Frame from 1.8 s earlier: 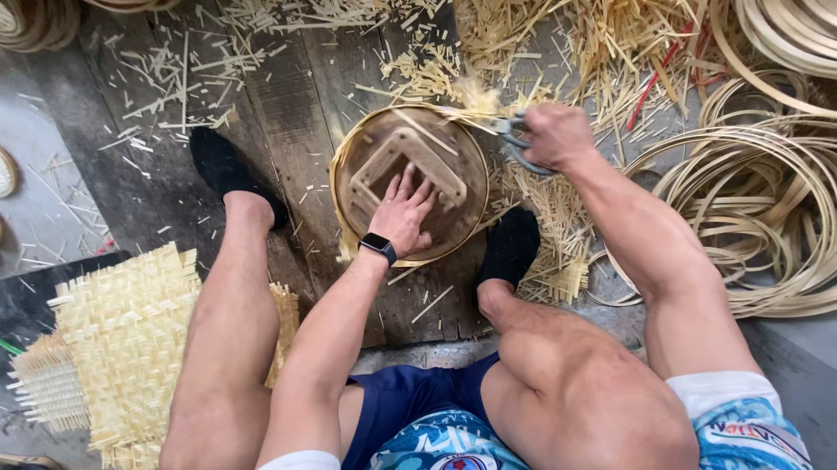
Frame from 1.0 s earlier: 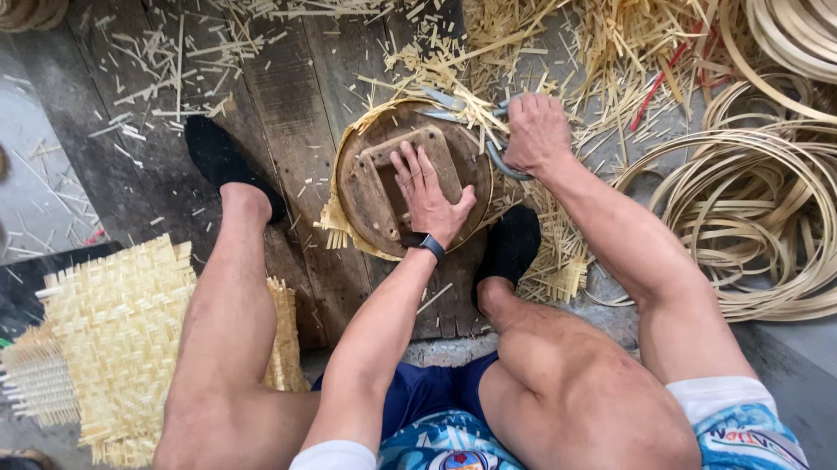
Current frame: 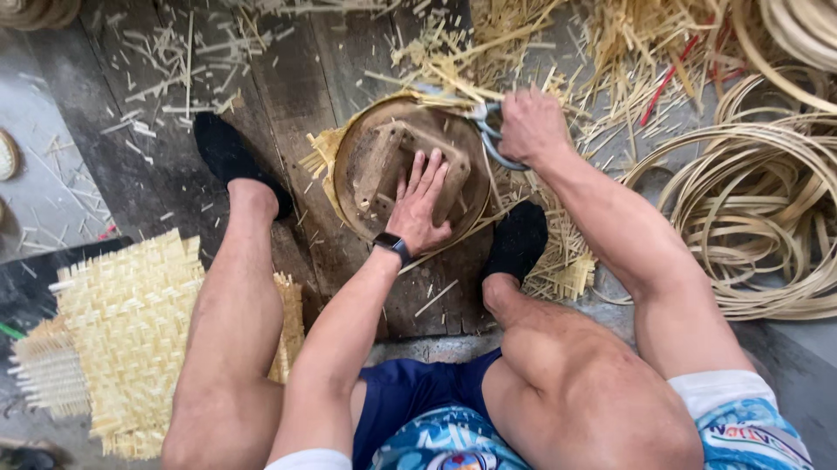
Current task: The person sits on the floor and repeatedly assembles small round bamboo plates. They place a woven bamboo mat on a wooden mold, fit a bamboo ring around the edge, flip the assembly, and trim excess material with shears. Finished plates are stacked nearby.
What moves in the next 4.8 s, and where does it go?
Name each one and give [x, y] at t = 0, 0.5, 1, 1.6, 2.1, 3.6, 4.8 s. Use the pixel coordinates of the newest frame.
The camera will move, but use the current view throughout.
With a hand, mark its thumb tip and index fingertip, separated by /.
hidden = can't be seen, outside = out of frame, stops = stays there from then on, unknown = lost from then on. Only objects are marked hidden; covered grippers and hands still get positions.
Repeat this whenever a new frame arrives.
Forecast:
large metal shears: [473, 112] [476, 117] [487, 121] [514, 131] [520, 133] [614, 83] [614, 83]
round wooden mold: [411, 175] [409, 174] [411, 176] [413, 179] [419, 177] [432, 179] [433, 151]
round woven bamboo plate: [408, 175] [407, 174] [411, 176] [413, 178] [419, 177] [431, 179] [434, 151]
left hand: [442, 226]/[444, 164] [415, 236]/[448, 185] [464, 199]/[429, 159] [447, 229]/[441, 178] [429, 247]/[445, 194] [438, 97]/[430, 98] [358, 153]/[353, 163]
right hand: [512, 128]/[524, 116] [513, 123]/[525, 117] [522, 129]/[533, 120] [537, 128]/[549, 132] [534, 135]/[550, 135] [499, 165]/[506, 161] [505, 149]/[511, 137]

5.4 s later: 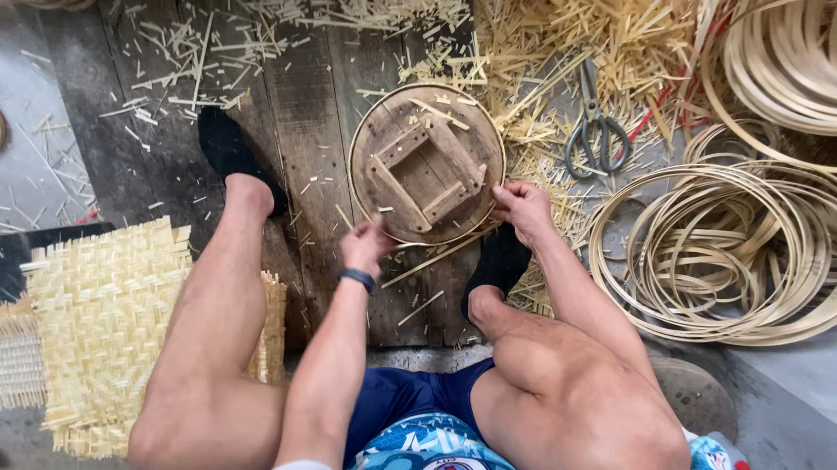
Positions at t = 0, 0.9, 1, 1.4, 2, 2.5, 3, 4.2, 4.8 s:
round wooden mold: [426, 164] [408, 159] [421, 151] [492, 198] [419, 206] [398, 158] stops
round woven bamboo plate: [426, 164] [396, 159] [401, 148] [390, 156] [379, 157] outside outside hidden hidden
square woven bamboo mat: [111, 320] [111, 320] [111, 320] [111, 320] [111, 320] [111, 320] [111, 320] [35, 311] [163, 359]
left hand: [385, 223]/[378, 226] [387, 221]/[363, 214] [386, 219]/[359, 197] [339, 185]/[322, 152] [286, 176]/[308, 172] [292, 19]/[307, 19] [274, 39]/outside [22, 407]/[33, 409] [229, 401]/[219, 398]
right hand: [496, 191]/[500, 195] [417, 162]/[427, 139] [423, 156]/[426, 139] [543, 191]/[509, 164] [483, 206]/[469, 201] [478, 225]/[477, 224] [480, 227]/[480, 226] [480, 208]/[472, 213] [479, 211]/[473, 216]

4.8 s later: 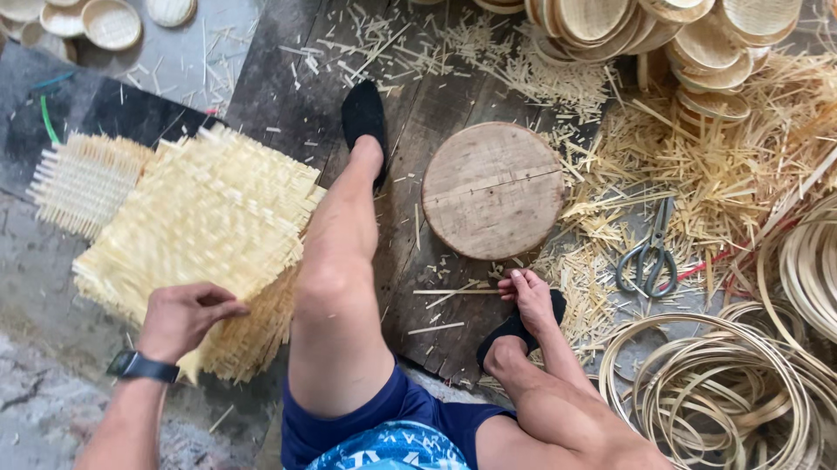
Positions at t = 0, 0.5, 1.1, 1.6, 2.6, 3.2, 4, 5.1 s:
square woven bamboo mat: [203, 235] [158, 194] [496, 194] [479, 182] [491, 187] [481, 181] [495, 193] [495, 193]
thin bamboo ring: hidden hidden hidden hidden hidden hidden [789, 284] [604, 386]
left hand: [237, 305]/[227, 299] [87, 222]/[82, 232] [452, 257]/[454, 256] [404, 175]/[397, 164] [425, 175]/[416, 161] [426, 175]/[409, 151] [586, 197]/[594, 196] [575, 197]/[554, 264]
right hand: [516, 272]/[506, 275] [524, 268]/[514, 268] [570, 247]/[552, 234] [530, 234]/[546, 228] [481, 236]/[492, 202] [745, 365]/[769, 367] [808, 371]/[801, 367] [562, 271]/[573, 266]

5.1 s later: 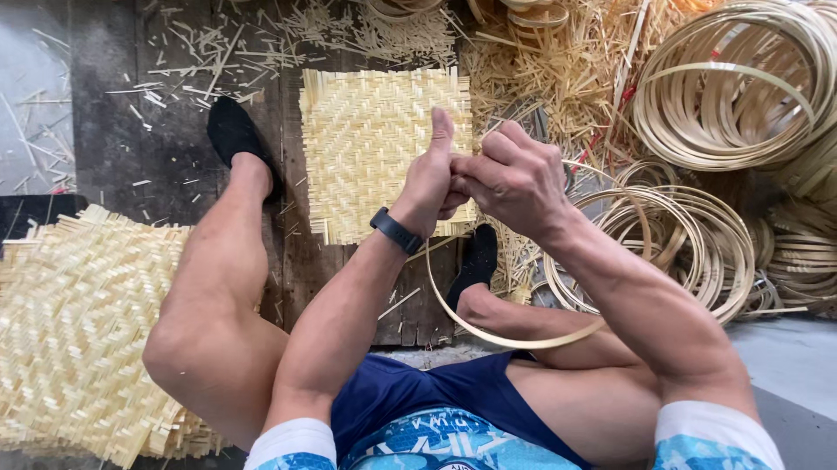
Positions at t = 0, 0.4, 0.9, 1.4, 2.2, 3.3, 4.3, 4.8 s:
thin bamboo ring: [536, 255] [486, 103] [471, 176] [492, 182] [447, 105] [383, 173] [391, 172] [390, 178]
left hand: [436, 113]/[451, 179] [357, 104]/[380, 131] [386, 109]/[396, 136] [406, 133]/[418, 162] [320, 117]/[340, 139] [311, 189]/[304, 188] [325, 185]/[318, 186] [322, 186]/[315, 189]
right hand: [457, 180]/[462, 170] [628, 83]/[588, 88] [565, 105]/[550, 99] [523, 109]/[551, 130] [592, 96]/[563, 87] [452, 172]/[454, 156] [455, 167]/[457, 162] [454, 171]/[456, 169]

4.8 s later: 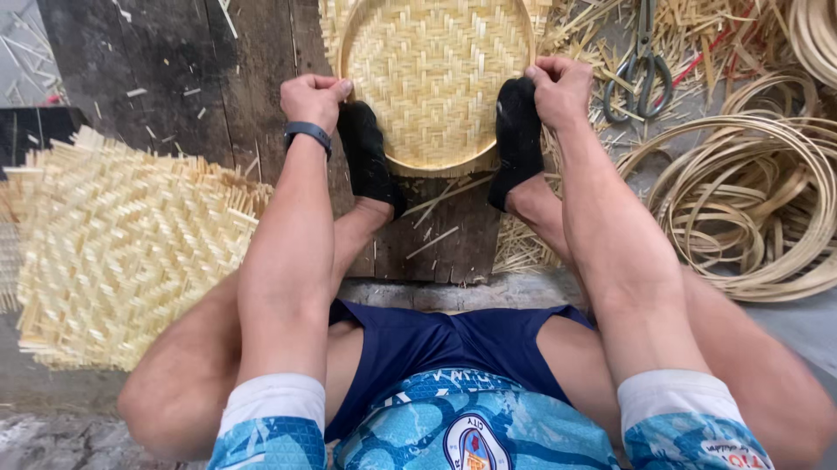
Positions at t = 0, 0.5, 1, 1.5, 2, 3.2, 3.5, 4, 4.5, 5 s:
square woven bamboo mat: [435, 68] [457, 56] [494, 32] [485, 60] [484, 58] [467, 78] [466, 79] [463, 76] [468, 86] [454, 89]
thin bamboo ring: [437, 73] [468, 70] [483, 54] [477, 69] [477, 66] [461, 83] [460, 84] [457, 82] [463, 87] [451, 88]
right hand: [527, 69]/[531, 65] [402, 166]/[399, 116] outside outside outside [392, 8]/[446, 11] [387, 4]/outside [381, 6]/[413, 6] [518, 36]/[529, 6] [578, 135]/[585, 122]

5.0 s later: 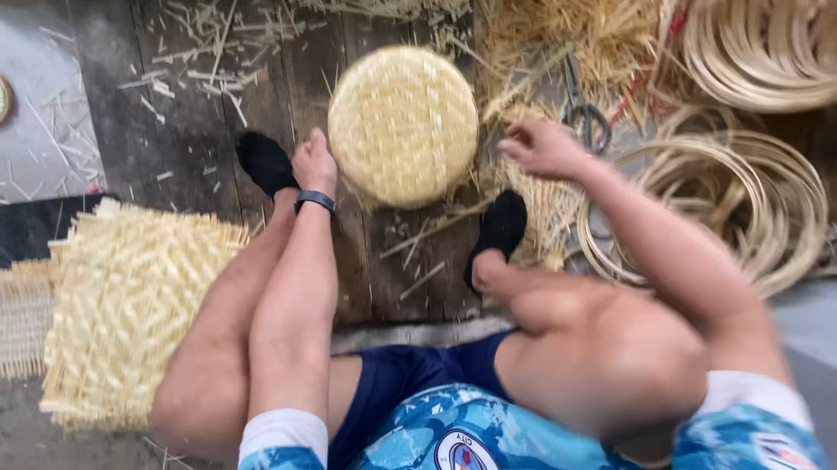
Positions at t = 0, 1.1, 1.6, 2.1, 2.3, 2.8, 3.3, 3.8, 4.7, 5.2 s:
large metal shears: [581, 107] [581, 107] [581, 107] [542, 123] [535, 156] [495, 133] [506, 118] [491, 113] [487, 114] [480, 114]
square woven bamboo mat: [403, 127] [403, 136] [419, 134] [409, 127] [406, 121] [409, 123] [413, 122] [414, 128] [418, 129] [410, 138]
thin bamboo ring: [403, 129] [403, 134] [419, 133] [409, 127] [406, 121] [409, 123] [413, 122] [414, 128] [418, 129] [410, 138]
left hand: [315, 128]/[321, 145] [402, 147]/[349, 133] [402, 156]/[370, 116] [447, 159]/[430, 102] [442, 155]/[433, 100] [445, 159]/[437, 101] [441, 169]/[449, 112] [429, 182]/[453, 134] [412, 184]/[443, 163] [447, 180]/[426, 136]
right hand: [505, 143]/[513, 136] [419, 124]/[413, 79] [456, 126]/[456, 96] [534, 162]/[546, 153] [517, 177]/[535, 176] [509, 147]/[522, 147] [517, 122]/[528, 123] [507, 120]/[519, 111] [511, 115]/[516, 108] [493, 119]/[513, 107]

